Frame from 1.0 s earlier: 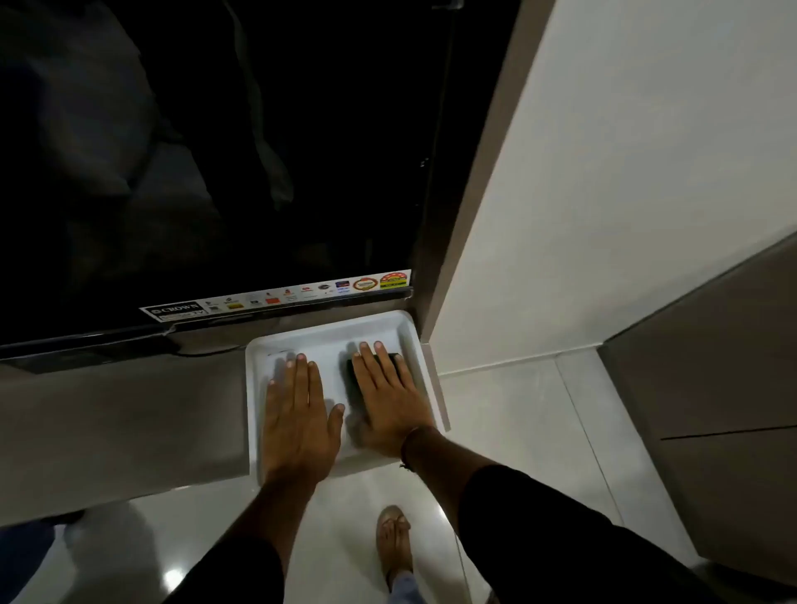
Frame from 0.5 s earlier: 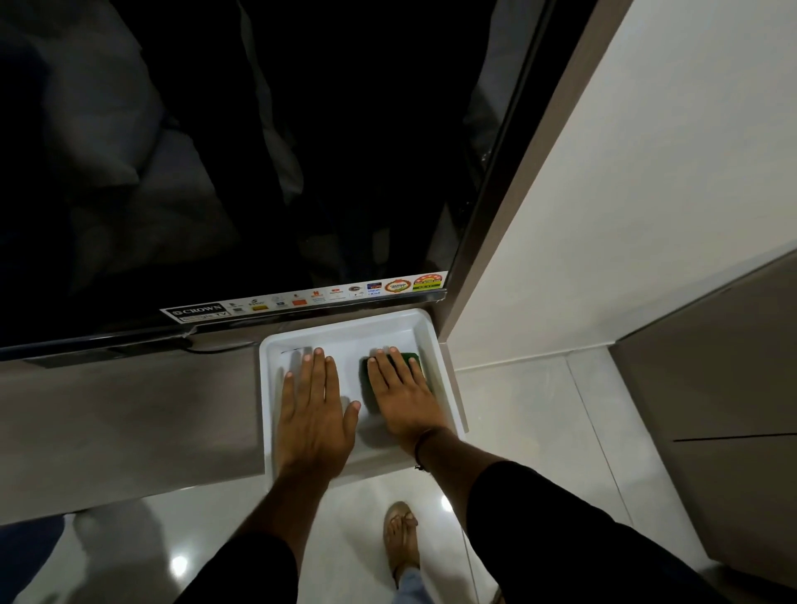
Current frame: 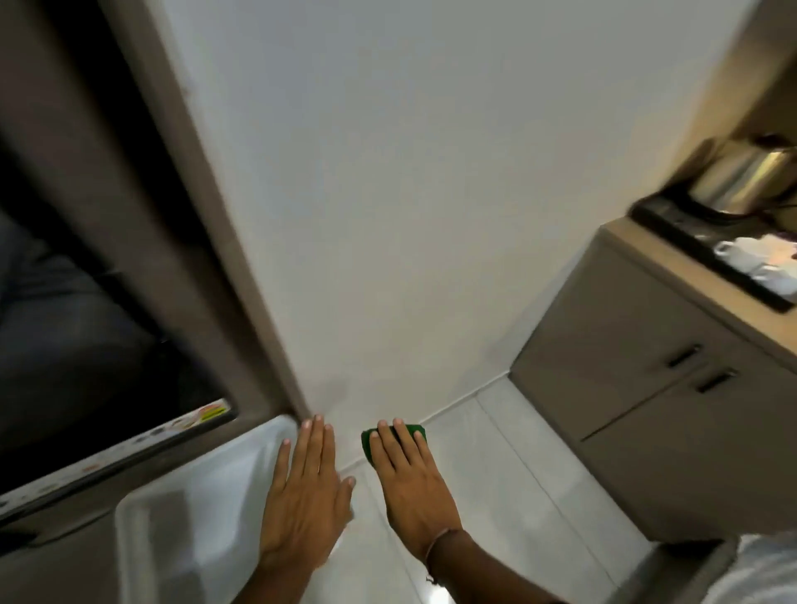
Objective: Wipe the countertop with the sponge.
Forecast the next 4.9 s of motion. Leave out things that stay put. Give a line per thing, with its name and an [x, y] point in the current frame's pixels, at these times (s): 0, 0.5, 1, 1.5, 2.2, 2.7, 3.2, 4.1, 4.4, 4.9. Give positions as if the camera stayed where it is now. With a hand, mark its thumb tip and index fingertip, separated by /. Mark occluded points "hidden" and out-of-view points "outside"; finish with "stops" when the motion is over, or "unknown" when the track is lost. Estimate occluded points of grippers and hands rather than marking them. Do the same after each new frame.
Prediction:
green sponge: [391, 445] [780, 442] outside outside outside outside outside outside outside outside
left hand: [352, 469]/[325, 440] [700, 436]/[665, 395] outside outside outside outside outside outside stops
right hand: [400, 477]/[381, 427] outside/[796, 413] outside outside outside outside outside outside outside outside

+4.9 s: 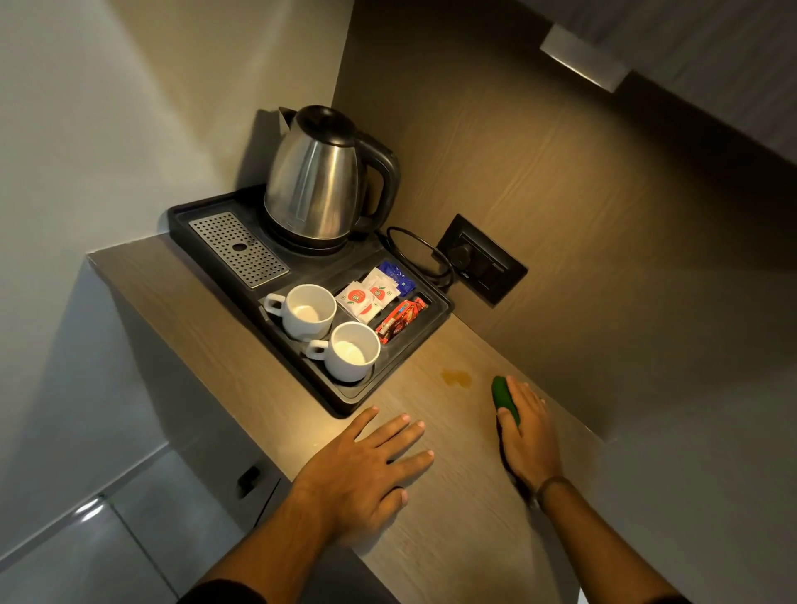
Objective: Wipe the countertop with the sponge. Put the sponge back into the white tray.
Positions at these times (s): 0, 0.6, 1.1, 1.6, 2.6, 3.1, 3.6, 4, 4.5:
green sponge: [511, 399] [466, 399] [490, 378] [500, 429] [493, 528] outside hidden hidden hidden
left hand: [411, 488]/[434, 447] [409, 487]/[433, 446] [410, 488]/[434, 445] [410, 489]/[433, 447] [389, 515]/[402, 445] outside unknown
right hand: [498, 408]/[503, 377] [463, 405]/[464, 369] [484, 388]/[489, 356] [485, 449]/[491, 410] [476, 547]/[499, 494] outside unknown

